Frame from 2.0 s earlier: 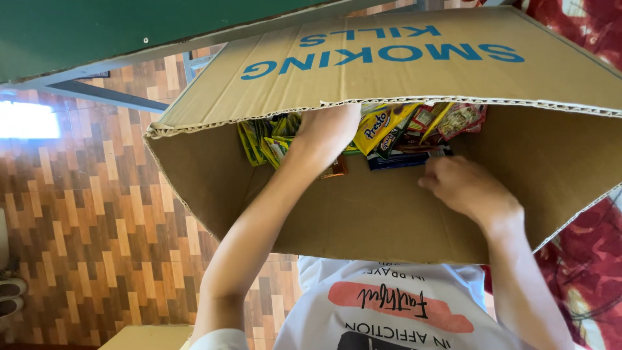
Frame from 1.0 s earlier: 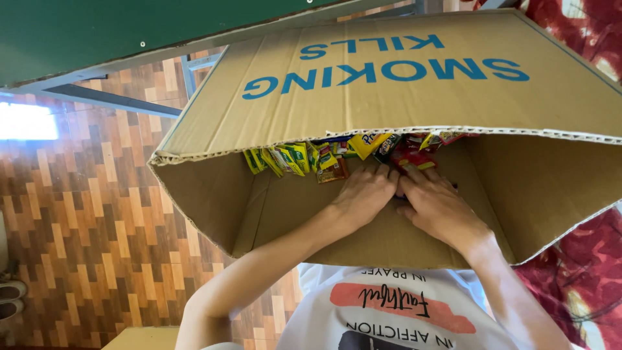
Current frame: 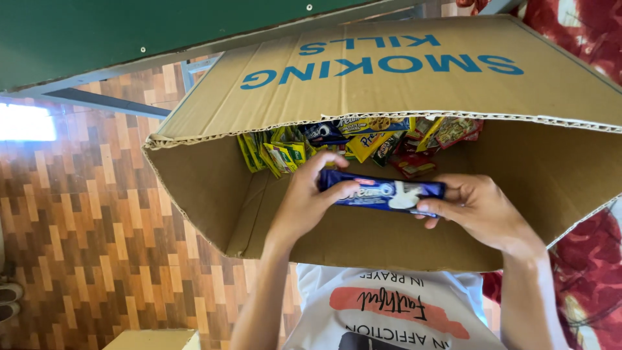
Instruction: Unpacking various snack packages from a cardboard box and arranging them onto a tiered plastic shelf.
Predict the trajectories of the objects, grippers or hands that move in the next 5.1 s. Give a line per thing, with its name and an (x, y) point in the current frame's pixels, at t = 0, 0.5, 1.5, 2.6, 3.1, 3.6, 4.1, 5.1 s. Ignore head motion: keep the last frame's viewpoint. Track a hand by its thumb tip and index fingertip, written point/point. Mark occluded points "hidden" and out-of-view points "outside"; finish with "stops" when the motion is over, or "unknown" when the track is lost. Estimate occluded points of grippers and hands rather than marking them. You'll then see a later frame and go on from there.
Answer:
blue Cream-O cookie pack: (381, 193) (366, 168) (365, 171) (365, 171) (365, 171) (365, 171) (365, 171) hidden
yellow Cream-O cookie pack: (374, 124) (373, 119) (428, 209) (405, 220) (395, 205) (404, 218) (468, 194) outside
left hand: (360, 191)/(350, 173) (354, 185)/(341, 155) (425, 218)/(407, 208) (397, 229)/(387, 222) (338, 186)/(322, 195) (392, 219)/(380, 215) (353, 154)/(353, 166) (475, 98)/(496, 71)
right hand: (421, 205)/(418, 198) (388, 148)/(402, 119) (431, 198)/(429, 189) (388, 229)/(394, 214) (443, 231)/(444, 208) (408, 240)/(413, 229) (540, 186)/(533, 170) outside

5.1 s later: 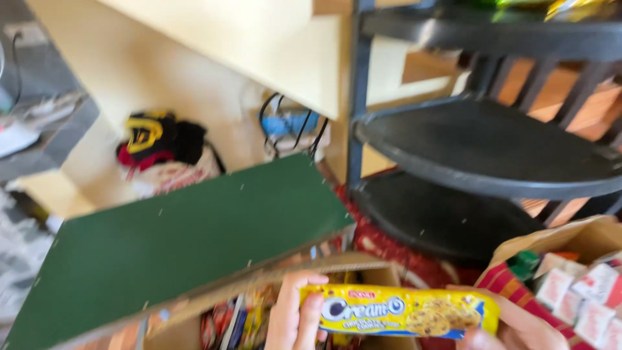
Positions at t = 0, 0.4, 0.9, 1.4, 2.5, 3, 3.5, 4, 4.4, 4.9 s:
yellow Cream-O cookie pack: (398, 312) (458, 240) (503, 10) (488, 7) (492, 45) (488, 46) (483, 49) (528, 4) (528, 4) hidden
left hand: (316, 294)/(322, 283) (373, 252)/(358, 237) (430, 32)/(422, 19) (435, 26)/(431, 10) (445, 69)/(460, 49) (429, 71)/(458, 59) (429, 71)/(455, 56) (481, 21)/(490, 17) (448, 148)/(436, 147) outside
right hand: (468, 326)/(459, 299) (560, 259)/(553, 225) (606, 19)/(594, 1) outside (542, 42)/(514, 41) (538, 55)/(507, 42) (529, 60)/(501, 48) (513, 29)/(503, 16) (451, 174)/(455, 158) outside

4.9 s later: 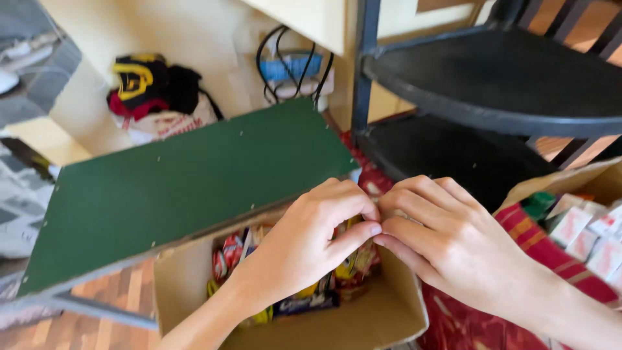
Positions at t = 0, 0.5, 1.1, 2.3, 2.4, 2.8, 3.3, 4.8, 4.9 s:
left hand: (376, 228)/(367, 222) (329, 266)/(326, 263) (368, 283)/(366, 273) outside outside outside outside outside outside
right hand: (379, 243)/(390, 230) (334, 278)/(335, 271) (416, 333)/(408, 310) outside outside outside outside outside (426, 4)/outside

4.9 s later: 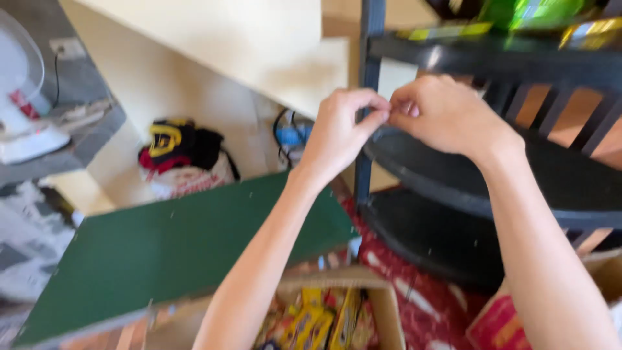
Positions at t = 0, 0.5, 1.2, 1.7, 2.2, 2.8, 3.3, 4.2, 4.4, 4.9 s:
yellow Cream-O cookie pack: (344, 319) (344, 319) (344, 319) (344, 319) (322, 329) outside outside outside outside outside
left hand: (385, 114)/(383, 110) (325, 259)/(322, 256) outside outside/(336, 348) outside outside outside outside outside outside
right hand: (391, 116)/(392, 110) (332, 259)/(337, 258) outside outside outside/(323, 334) outside outside outside outside outside

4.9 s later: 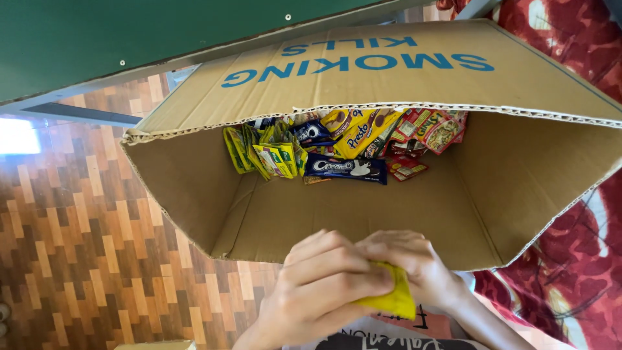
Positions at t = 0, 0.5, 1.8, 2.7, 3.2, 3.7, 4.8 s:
yellow Cream-O cookie pack: (391, 290) (411, 242) (613, 272) hidden hidden hidden hidden
left hand: (382, 307)/(380, 280) (421, 256)/(403, 210) (405, 245)/(420, 209) unknown
right hand: (364, 286)/(362, 253) (396, 248)/(396, 224) outside unknown

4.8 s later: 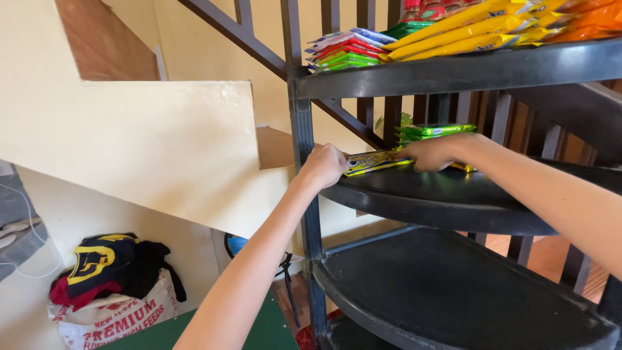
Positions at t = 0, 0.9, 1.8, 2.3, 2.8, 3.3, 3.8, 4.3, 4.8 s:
yellow Cream-O cookie pack: (377, 159) (370, 188) hidden hidden hidden hidden hidden hidden hidden
left hand: (345, 167)/(343, 165) (343, 256)/(335, 252) outside outside outside outside outside outside outside
right hand: (418, 169)/(397, 158) (352, 276)/(351, 248) outside outside outside outside outside outside outside

